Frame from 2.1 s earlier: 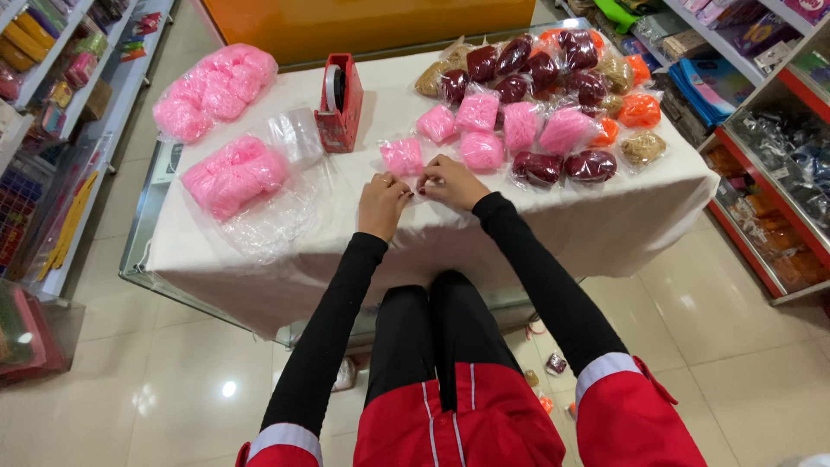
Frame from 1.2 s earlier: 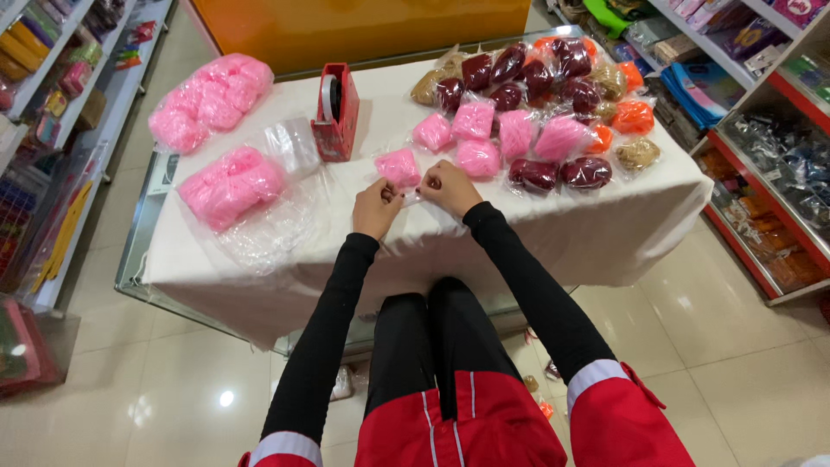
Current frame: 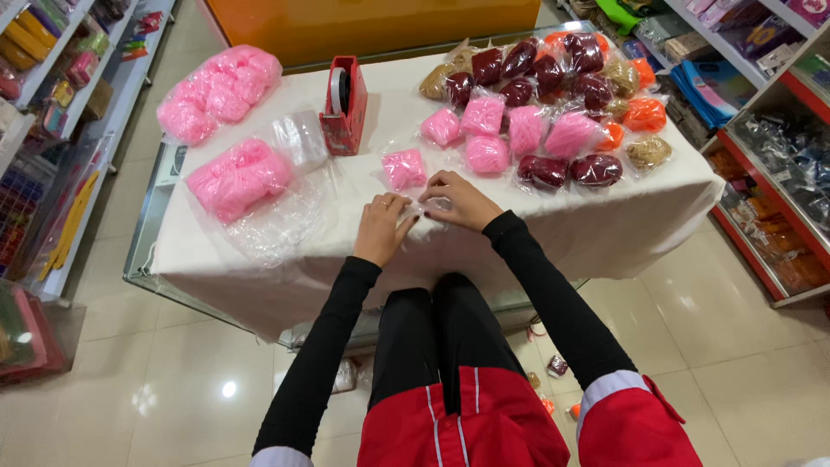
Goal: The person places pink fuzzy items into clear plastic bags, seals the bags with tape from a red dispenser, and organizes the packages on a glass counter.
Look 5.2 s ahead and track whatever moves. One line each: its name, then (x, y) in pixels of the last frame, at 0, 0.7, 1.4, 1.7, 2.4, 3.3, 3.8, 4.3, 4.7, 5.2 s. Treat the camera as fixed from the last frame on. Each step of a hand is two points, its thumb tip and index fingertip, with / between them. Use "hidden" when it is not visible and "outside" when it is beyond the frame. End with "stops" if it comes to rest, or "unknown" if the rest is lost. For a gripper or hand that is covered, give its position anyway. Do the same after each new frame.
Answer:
left hand: (414, 225)/(410, 209) (407, 205)/(403, 212) (412, 225)/(412, 212) (404, 205)/(407, 199) (399, 200)/(399, 192) (418, 224)/(408, 208) (426, 226)/(429, 212) (419, 234)/(407, 229) (438, 224)/(418, 200) (436, 225)/(420, 200)
right hand: (425, 219)/(423, 208) (425, 203)/(431, 205) (427, 215)/(430, 205) (430, 196)/(432, 198) (422, 191)/(420, 183) (330, 113)/(346, 125) (322, 135)/(329, 141) (336, 146)/(327, 146) (407, 188)/(396, 174) (409, 188)/(404, 169)

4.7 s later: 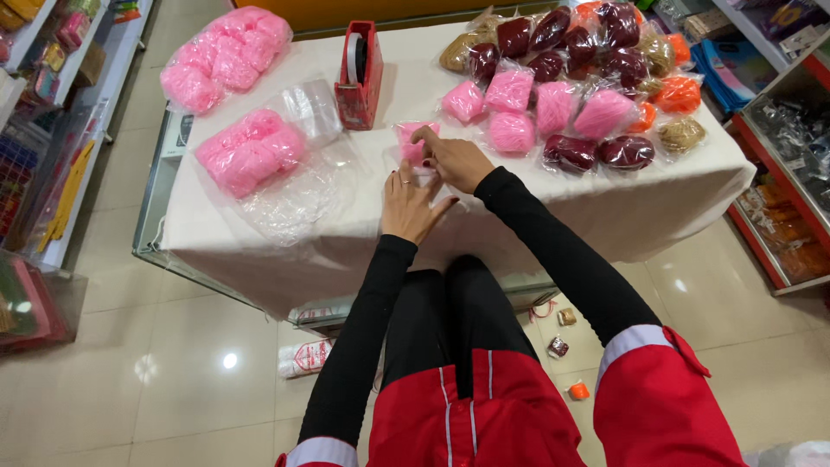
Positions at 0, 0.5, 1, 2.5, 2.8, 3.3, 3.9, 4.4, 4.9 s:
small clear bag of pink fuzzy yarn: (416, 143) (416, 141) (413, 143) (420, 156) (427, 157) (433, 155) (435, 153) (432, 159) (434, 161)
left hand: (460, 204)/(439, 178) (458, 205)/(441, 178) (458, 206)/(440, 182) (402, 157)/(391, 155) (405, 157)/(390, 157) (389, 169)/(390, 170) (396, 208)/(391, 205) (412, 153)/(400, 152) (414, 154)/(403, 154)
right hand: (430, 166)/(419, 150) (430, 166)/(426, 146) (427, 172)/(425, 139) (448, 178)/(440, 161) (396, 97)/(399, 79) (347, 73)/(354, 79) (358, 95)/(357, 90) (429, 140)/(408, 123) (422, 155)/(411, 127)

